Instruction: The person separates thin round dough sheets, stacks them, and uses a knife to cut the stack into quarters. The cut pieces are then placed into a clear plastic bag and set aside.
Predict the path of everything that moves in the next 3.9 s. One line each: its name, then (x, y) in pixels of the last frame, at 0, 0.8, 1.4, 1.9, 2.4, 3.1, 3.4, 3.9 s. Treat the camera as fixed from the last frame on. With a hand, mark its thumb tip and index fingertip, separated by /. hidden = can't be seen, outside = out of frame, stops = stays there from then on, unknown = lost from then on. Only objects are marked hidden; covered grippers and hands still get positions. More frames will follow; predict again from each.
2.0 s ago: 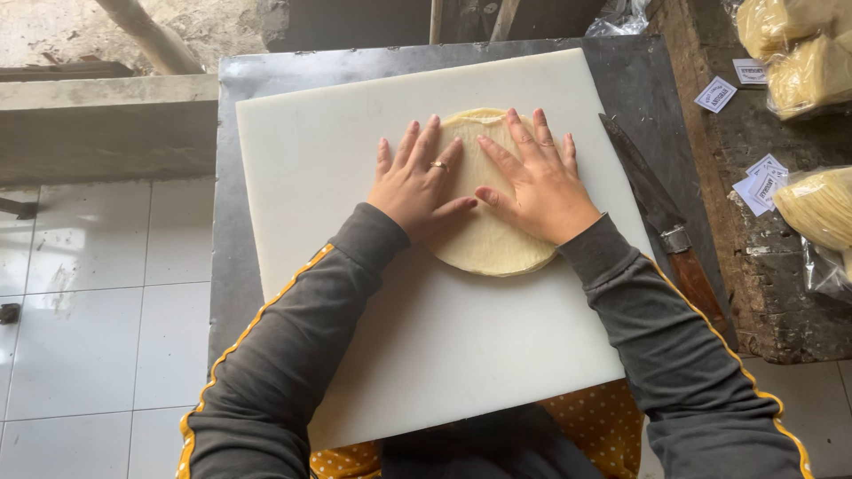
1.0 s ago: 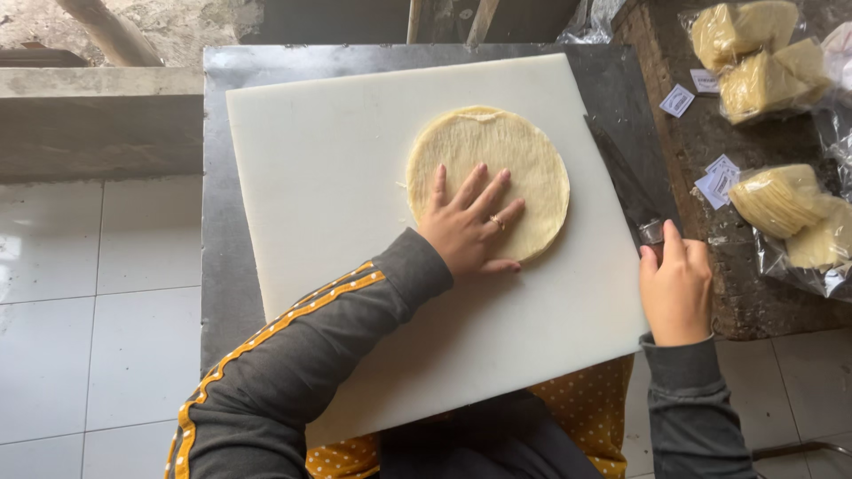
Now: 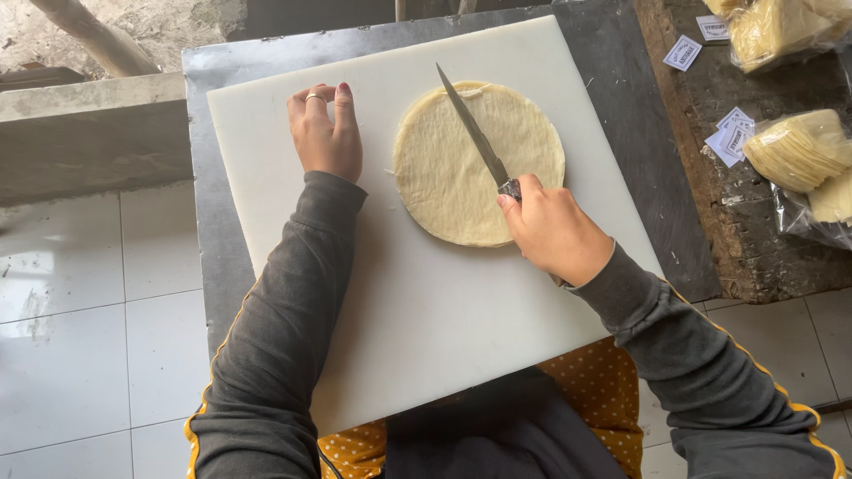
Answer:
knife with wooden handle: (490, 157) (490, 158) (488, 156) (487, 157) (488, 156) (492, 170) (493, 165) (502, 172)
left hand: (341, 88)/(338, 94) (360, 96)/(352, 102) (481, 189)/(462, 136) (481, 189)/(464, 134) (481, 189)/(464, 135) (474, 149)/(455, 118) (476, 147)/(461, 131) (467, 140)/(465, 142)
right hand: (503, 198)/(519, 208) (494, 193)/(522, 203) (491, 199)/(520, 205) (490, 203)/(520, 206) (493, 201)/(525, 203) (495, 193)/(524, 189) (494, 187)/(521, 183) (531, 221)/(538, 206)

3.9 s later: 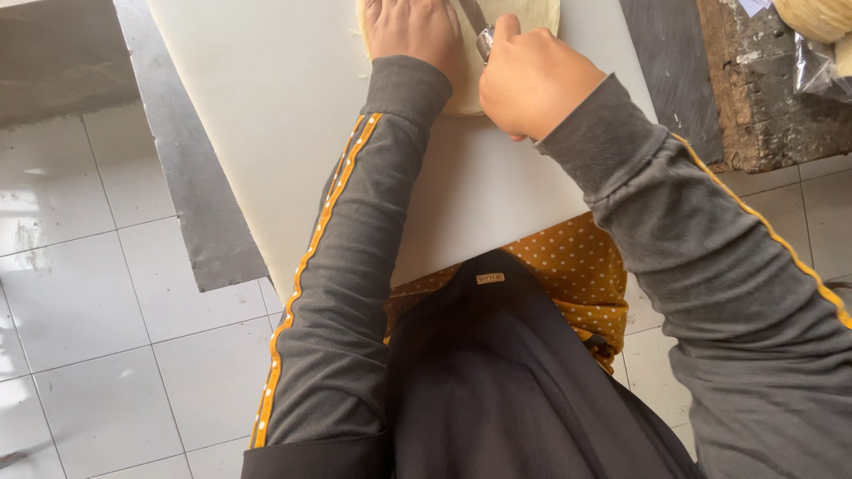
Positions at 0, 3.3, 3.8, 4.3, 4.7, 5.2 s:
knife with wooden handle: (479, 27) (493, 96) (487, 75) (570, 212) (660, 22) outside
right hand: (519, 96)/(527, 77) (505, 145)/(534, 116) (506, 120)/(528, 72) (591, 274)/(618, 255) (661, 77)/(676, 53) outside

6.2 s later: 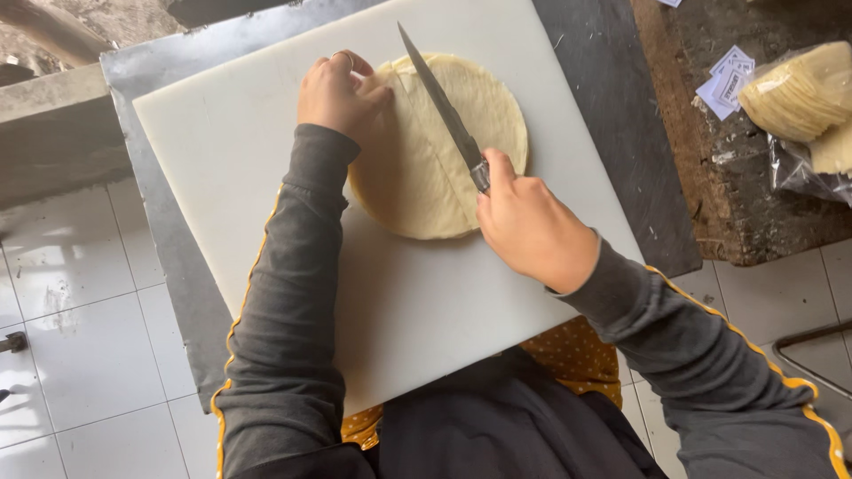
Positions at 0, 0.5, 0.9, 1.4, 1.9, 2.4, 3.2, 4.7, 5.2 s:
knife with wooden handle: (463, 140) (444, 162) (431, 148) (553, 173) (580, 108) stops
stack of thin dough sheets: (438, 146) (442, 145) (442, 145) (440, 150) (427, 165) (449, 190) (505, 154) (477, 154) (512, 165)
left hand: (382, 90)/(363, 74) (388, 92)/(366, 76) (390, 93)/(371, 80) (393, 98)/(365, 79) (388, 118)/(365, 105) (385, 205)/(378, 170) (509, 243)/(500, 242) (491, 234)/(489, 265) (482, 206)/(427, 137)
right hand: (485, 200)/(493, 159) (463, 221)/(475, 181) (464, 204)/(466, 178) (573, 247)/(591, 187) (601, 159)/(614, 113) (480, 265)/(469, 162) (501, 59)/(496, 45) (441, 114)/(435, 86) (526, 149)/(526, 99)

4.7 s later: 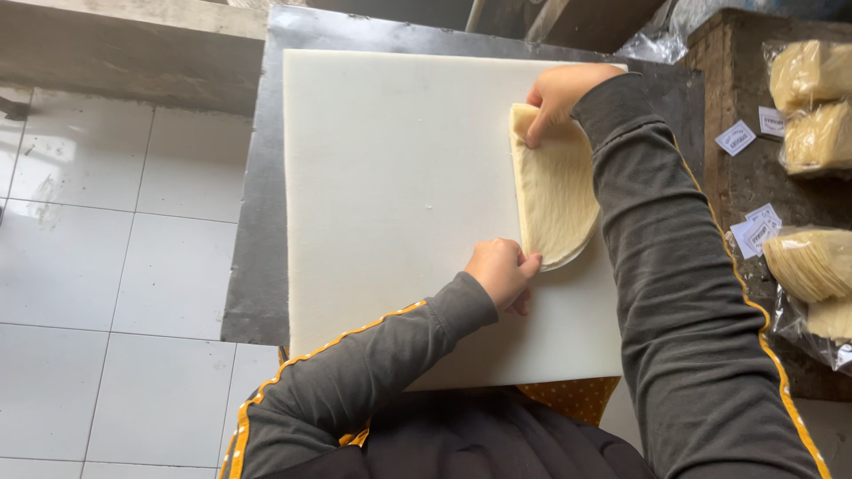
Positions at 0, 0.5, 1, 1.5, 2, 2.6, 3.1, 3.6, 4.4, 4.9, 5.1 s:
knife with wooden handle: (644, 185) (644, 185) (644, 185) (644, 185) (657, 204) (543, 218) stops
stack of thin dough sheets: (554, 186) (595, 202) (491, 187) (506, 159) (510, 142) (504, 131) (516, 117) (522, 111) (507, 130) stops
left hand: (541, 254)/(526, 281) (548, 225)/(529, 151) (429, 157)/(402, 98) (487, 193)/(473, 134) (493, 190)/(458, 125) (496, 201)/(458, 136) (498, 200)/(461, 132) (492, 179)/(463, 126) (493, 245)/(515, 200) (506, 218)/(512, 199) (507, 207)/(509, 196)
right hand: (537, 144)/(537, 123) (622, 185)/(640, 147) (524, 159)/(543, 147) (486, 205)/(506, 146) (657, 243)/(687, 216) (564, 257)/(567, 248) (558, 256)/(564, 241) (554, 253)/(570, 252) stops

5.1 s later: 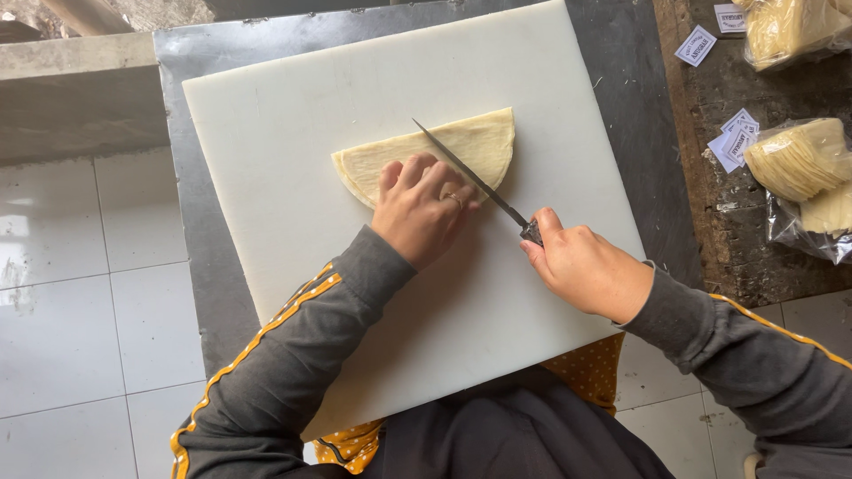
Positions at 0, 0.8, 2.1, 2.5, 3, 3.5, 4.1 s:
knife with wooden handle: (505, 206) (487, 198) (617, 331) (696, 241) (694, 81) (476, 234) (480, 249)
white cutting board: (413, 213) (413, 213) (413, 213) (428, 245) (466, 214) (472, 225) (472, 225)
stack of thin dough sheets: (429, 162) (423, 164) (438, 184) (464, 174) stops
left hand: (467, 207)/(466, 194) (458, 181)/(407, 132) (439, 177)/(408, 118) (376, 211)/(315, 145) (541, 299)/(535, 250) (268, 113)/(268, 99) (247, 115)/(251, 102)
right hand: (528, 246)/(547, 233) (516, 242)/(533, 223) (644, 368)/(662, 356) (643, 296)/(610, 264) (676, 92)/(655, 87) (481, 269)/(494, 269) (485, 283)/(508, 280)

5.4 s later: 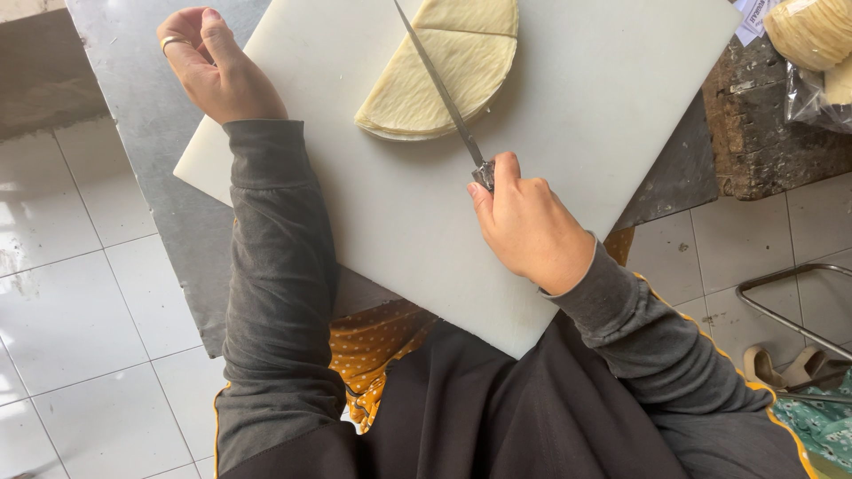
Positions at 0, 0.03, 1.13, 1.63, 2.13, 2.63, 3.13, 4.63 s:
knife with wooden handle: (466, 136) (466, 135) (461, 131) (466, 136) (458, 109) (606, 279) outside outside
stack of thin dough sheets: (446, 64) (446, 64) (451, 52) (454, 89) (456, 92) (464, 64) (441, 80) (463, 65)
left hand: (204, 18)/(211, 16) (203, 17)/(211, 16) (436, 123)/(427, 98) (430, 124)/(435, 103) (427, 122)/(432, 86) (407, 89)/(383, 63) (408, 107)/(373, 100) (446, 85)/(383, 69)
right hand: (474, 186)/(499, 181) (474, 186)/(498, 180) (471, 184)/(504, 181) (473, 181)/(508, 168) (463, 146)/(496, 118) (635, 330)/(653, 315) (596, 46)/(624, 16) (557, 42)/outside

